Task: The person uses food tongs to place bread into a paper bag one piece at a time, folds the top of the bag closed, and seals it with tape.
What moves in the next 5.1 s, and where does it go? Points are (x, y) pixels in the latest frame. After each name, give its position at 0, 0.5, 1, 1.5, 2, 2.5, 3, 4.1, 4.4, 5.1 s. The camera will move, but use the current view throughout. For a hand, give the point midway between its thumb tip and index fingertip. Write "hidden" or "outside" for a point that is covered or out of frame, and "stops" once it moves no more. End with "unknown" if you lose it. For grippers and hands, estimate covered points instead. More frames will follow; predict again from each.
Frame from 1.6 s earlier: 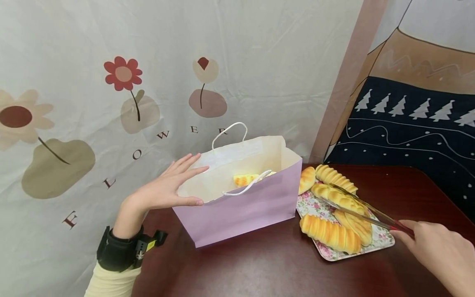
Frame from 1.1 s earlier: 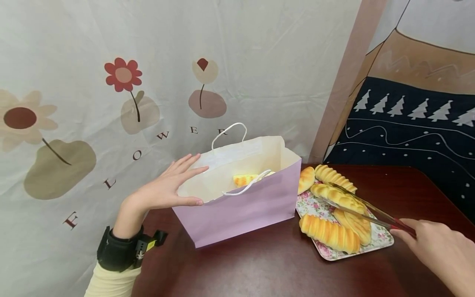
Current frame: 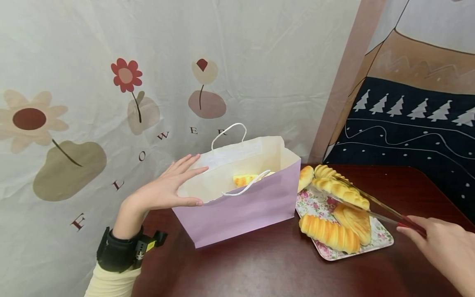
metal tongs with red handles: (379, 210) (384, 207) (385, 204) (382, 197) (379, 188) (377, 182) (375, 177) (352, 168) (347, 166) (326, 168)
long braided yellow bread: (341, 192) (345, 187) (345, 183) (340, 177) (336, 167) (333, 160) (331, 153) (305, 145) (300, 143) (279, 151)
right hand: (414, 228) (416, 222) (413, 216) (415, 212) (410, 202) (409, 195) (410, 190) (385, 185) (384, 186) (362, 185)

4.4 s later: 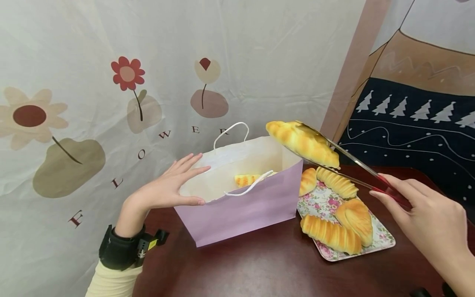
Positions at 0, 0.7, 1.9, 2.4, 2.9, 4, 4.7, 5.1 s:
metal tongs with red handles: (350, 167) (328, 169) (334, 166) (337, 160) (340, 156) (307, 150) (342, 149) (349, 151)
long braided yellow bread: (303, 144) (282, 152) (283, 146) (228, 194) stops
right hand: (387, 188) (365, 187) (369, 184) (373, 180) (372, 177) (339, 170) (372, 169) (378, 171)

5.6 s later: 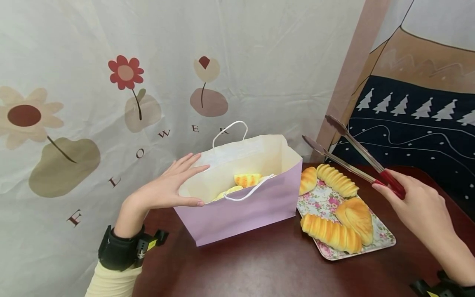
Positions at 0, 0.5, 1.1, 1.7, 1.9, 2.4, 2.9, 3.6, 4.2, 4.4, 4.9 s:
metal tongs with red handles: (355, 158) (361, 167) (364, 175) (367, 182) (366, 186) (366, 198) (365, 198) (367, 198) (368, 189) (367, 184) (364, 176)
pale spiral bread roll: (338, 181) (338, 181) (338, 181) (338, 181) (338, 181) (338, 181) (338, 181) (337, 179) (335, 166) (334, 160) (330, 150)
right hand: (384, 179) (390, 186) (395, 196) (397, 203) (397, 206) (397, 220) (399, 221) (401, 220) (402, 211) (402, 208) (398, 203)

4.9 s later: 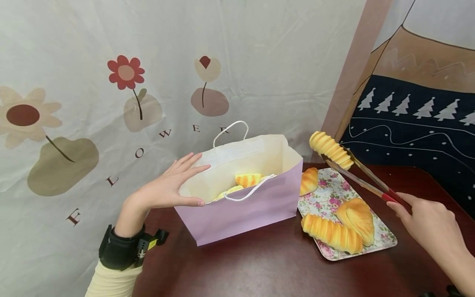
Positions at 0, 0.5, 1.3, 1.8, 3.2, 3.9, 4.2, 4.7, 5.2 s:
metal tongs with red handles: (365, 177) (362, 169) (354, 163) (343, 162) (326, 174) (337, 163) (349, 163) (360, 174) (370, 186)
pale spiral bread roll: (331, 150) (326, 138) (313, 126) (299, 122) (272, 141) (267, 168) stops
right hand: (399, 203) (398, 196) (390, 189) (379, 189) (357, 196) (367, 190) (377, 190) (393, 201) (407, 212)

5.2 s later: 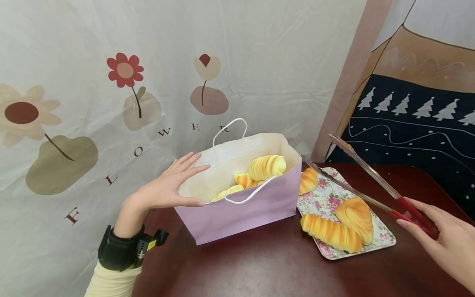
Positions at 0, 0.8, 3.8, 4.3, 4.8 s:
metal tongs with red handles: (370, 186) (374, 214) hidden hidden (388, 233)
orange ridged bread roll: (332, 233) (332, 233) hidden hidden (333, 213)
right hand: (406, 212) (413, 232) unknown

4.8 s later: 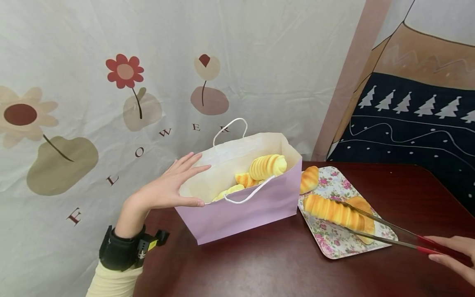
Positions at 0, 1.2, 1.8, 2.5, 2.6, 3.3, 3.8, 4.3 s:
metal tongs with red handles: (390, 233) hidden (374, 176) (325, 167) (318, 166) (306, 172) (308, 171) (339, 158)
orange ridged bread roll: (334, 212) hidden (315, 146) (267, 139) (260, 141) (253, 151) (251, 183) (251, 183)

